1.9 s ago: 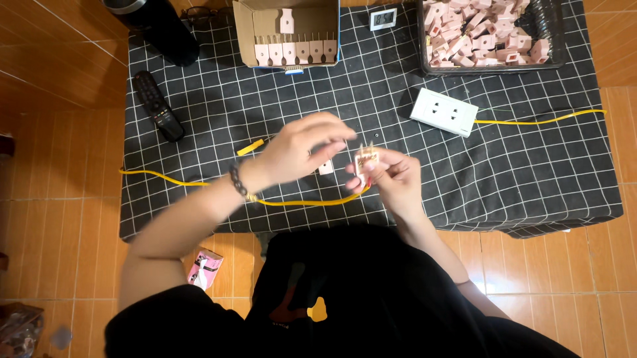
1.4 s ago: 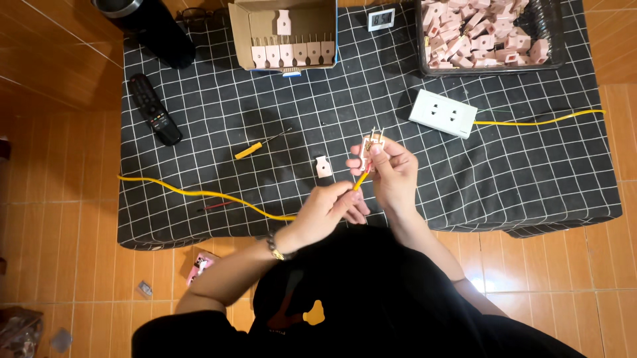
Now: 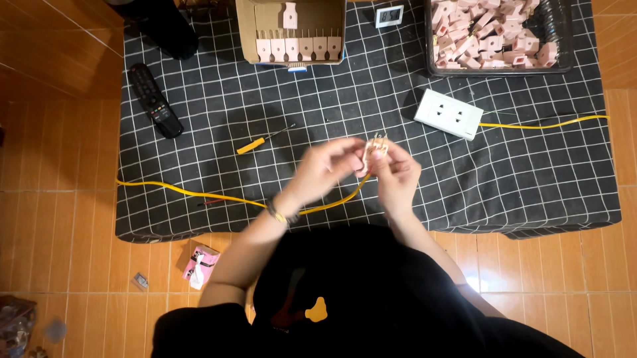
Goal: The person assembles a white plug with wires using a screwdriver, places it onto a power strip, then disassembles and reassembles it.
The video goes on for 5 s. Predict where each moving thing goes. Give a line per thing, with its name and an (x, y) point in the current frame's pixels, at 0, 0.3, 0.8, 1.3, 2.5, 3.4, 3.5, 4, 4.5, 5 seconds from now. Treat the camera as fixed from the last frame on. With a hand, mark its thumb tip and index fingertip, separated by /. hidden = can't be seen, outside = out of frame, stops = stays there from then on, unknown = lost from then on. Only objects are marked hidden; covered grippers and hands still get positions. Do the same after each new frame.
white plug with yellow cable: (375, 154) (378, 156) (375, 158) (371, 165) (364, 164) (358, 171) (356, 178) (362, 164) stops
white plug cover: hidden (327, 168) (335, 159) (346, 148) (363, 163) (357, 174) (356, 179) (363, 165) stops
left hand: (362, 160)/(368, 142) (320, 171)/(332, 167) (308, 159)/(313, 154) (338, 153)/(339, 147) (352, 184)/(367, 176) (362, 181)/(355, 149) (366, 185)/(369, 151) (363, 180)/(364, 156) (354, 185)/(361, 167) (357, 187)/(366, 173)
right hand: (374, 150)/(375, 138) (378, 149)/(372, 141) (375, 153)/(380, 131) (368, 162)/(392, 127) (364, 184)/(366, 144) (357, 185)/(356, 157) (357, 190)/(357, 164) (364, 167)/(362, 146) (362, 192)/(366, 151) (357, 179)/(361, 149)

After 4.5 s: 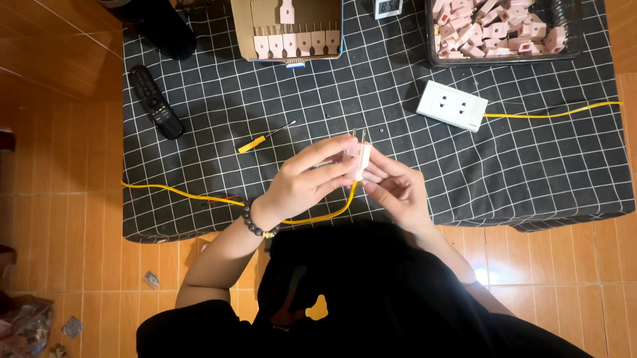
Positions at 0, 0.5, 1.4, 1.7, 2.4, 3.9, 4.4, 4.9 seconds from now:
white plug with yellow cable: (360, 161) (362, 162) (343, 184) (354, 181) (370, 160) (383, 171) (373, 155) (352, 153)
white plug cover: (356, 161) (362, 162) (343, 184) (354, 181) (370, 160) (383, 171) (373, 155) (352, 153)
left hand: (353, 181)/(359, 163) (357, 182)/(365, 168) (348, 173)/(352, 166) (325, 149)/(330, 145) (340, 125)/(342, 123) (383, 140)/(378, 136) (366, 148)/(369, 149) (338, 154)/(348, 153)
right hand: (362, 187)/(365, 145) (357, 174)/(361, 144) (333, 187)/(332, 174) (350, 184)/(346, 178) (366, 162)/(361, 154) (379, 175)/(377, 167) (366, 164)/(373, 139) (345, 164)/(348, 145)

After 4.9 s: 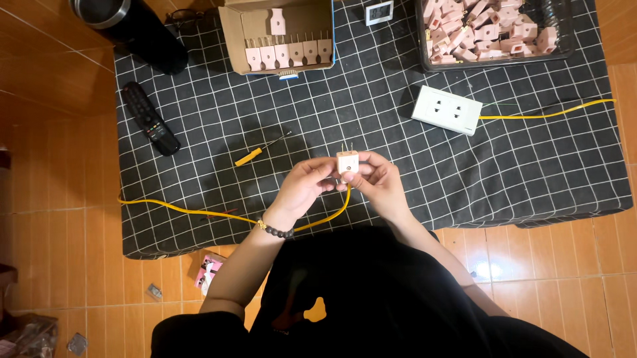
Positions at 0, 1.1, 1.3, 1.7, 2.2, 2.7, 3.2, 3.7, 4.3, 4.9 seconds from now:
white plug with yellow cable: (347, 164) (350, 159) (350, 158) (357, 154) (357, 154) (355, 155) (354, 153) stops
white plug cover: (347, 164) (350, 159) (350, 158) (357, 154) (357, 154) (355, 155) (354, 153) stops
yellow-handled screwdriver: (259, 151) (256, 150) (258, 151) (301, 183) (314, 191) (318, 190) (335, 180) (335, 175) (334, 171) hidden
left hand: (333, 165)/(344, 163) (253, 160)/(254, 140) (255, 160)/(258, 143) (305, 191)/(305, 177) (315, 197)/(309, 190) (319, 197)/(312, 189) (342, 188)/(334, 189) (332, 171)/(359, 146) (338, 169)/(369, 142) (337, 180)/(379, 178)
right hand: (341, 175)/(343, 155) (344, 167)/(345, 159) (345, 166)/(345, 158) (351, 163)/(352, 155) (348, 163)/(352, 152) (345, 163)/(351, 152) (344, 162)/(350, 152) (346, 165)/(348, 158) stops

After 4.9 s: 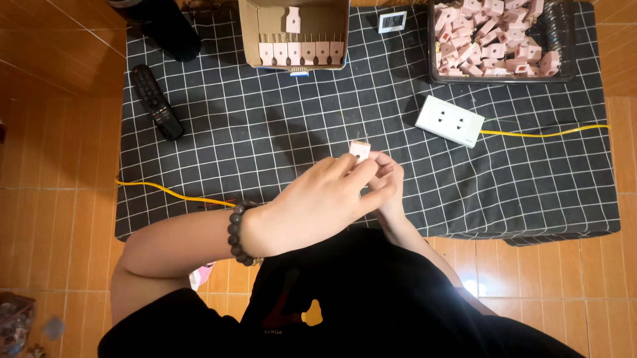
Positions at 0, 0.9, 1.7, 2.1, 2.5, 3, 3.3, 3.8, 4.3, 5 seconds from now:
white plug with yellow cable: (359, 151) (357, 149) (362, 149) (364, 152) (357, 160) (369, 158) (368, 148) (341, 163) (335, 167) (331, 143)
white plug cover: (359, 151) (357, 149) (362, 149) (364, 152) (357, 160) (369, 158) (368, 148) (341, 163) (335, 167) (331, 143)
white power strip: (450, 121) (450, 121) (450, 121) (450, 121) (450, 121) (450, 121) (450, 121) (450, 121) (450, 121) (378, 129)
left hand: (346, 177)/(387, 178) (341, 158)/(364, 137) (345, 172)/(346, 172) (341, 171)/(341, 175) (335, 167)/(333, 171) (287, 135)/(288, 126) (361, 205)/(365, 202) (339, 171)/(333, 153) (335, 176)/(331, 160) (333, 149)/(334, 133)
right hand: (357, 167)/(357, 161) (356, 165)/(358, 159) (353, 164)/(358, 155) (355, 162)/(359, 156) (348, 169)/(352, 161) (364, 156)/(365, 155) (365, 147)/(365, 146) (345, 161)/(339, 165) (402, 147)/(420, 117) (375, 151)/(375, 110)

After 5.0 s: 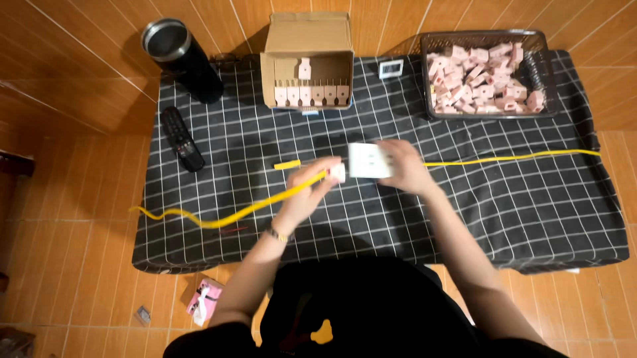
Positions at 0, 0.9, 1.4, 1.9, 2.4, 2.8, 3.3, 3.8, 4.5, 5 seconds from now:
white plug with yellow cable: (336, 173) (349, 167) (349, 167) (351, 168) (352, 169) (352, 168) (353, 170) (348, 171) (366, 168) (368, 169)
white power strip: (379, 161) (363, 169) stops
left hand: (338, 179)/(339, 164) (352, 172)/(351, 160) (358, 182)/(346, 149) (359, 184)/(349, 153) (357, 183)/(350, 156) (357, 182)/(349, 157) (357, 182)/(350, 158) (357, 183)/(350, 155) (372, 173)/(374, 162) (370, 176)/(370, 159)
right hand: (377, 182)/(376, 144) (348, 193)/(354, 153) (348, 190)/(354, 155) (348, 190)/(355, 155) (350, 191)/(355, 156) (349, 191)/(356, 156) (349, 192)/(356, 156) (353, 192)/(365, 151) (354, 190)/(364, 152) (358, 180)/(360, 155)

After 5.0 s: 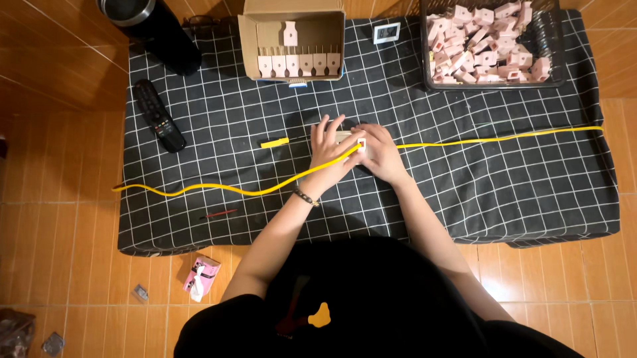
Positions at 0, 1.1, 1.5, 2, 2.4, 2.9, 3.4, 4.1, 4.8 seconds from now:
white plug with yellow cable: (360, 145) (361, 144) (361, 144) (361, 144) (361, 144) (358, 149) (365, 152) (348, 156) (349, 152)
white plug cover: hidden hidden hidden hidden hidden hidden (365, 152) (348, 156) (349, 152)
white power strip: (356, 146) (350, 147) (350, 148) (352, 149) (350, 149) (353, 149) (428, 137) stops
left hand: (362, 152)/(362, 134) (336, 166)/(327, 126) (336, 166)/(327, 127) (336, 165)/(327, 127) (337, 166)/(328, 128) (350, 172)/(333, 130) (409, 207)/(400, 184) (343, 172)/(344, 168) (274, 149)/(282, 136)
right hand: (349, 157)/(352, 130) (351, 154)/(351, 129) (351, 156)/(352, 131) (349, 156)/(355, 132) (351, 154)/(357, 137) (350, 155)/(357, 136) (373, 151)/(366, 134) (355, 159)/(354, 137) (343, 158)/(338, 147)

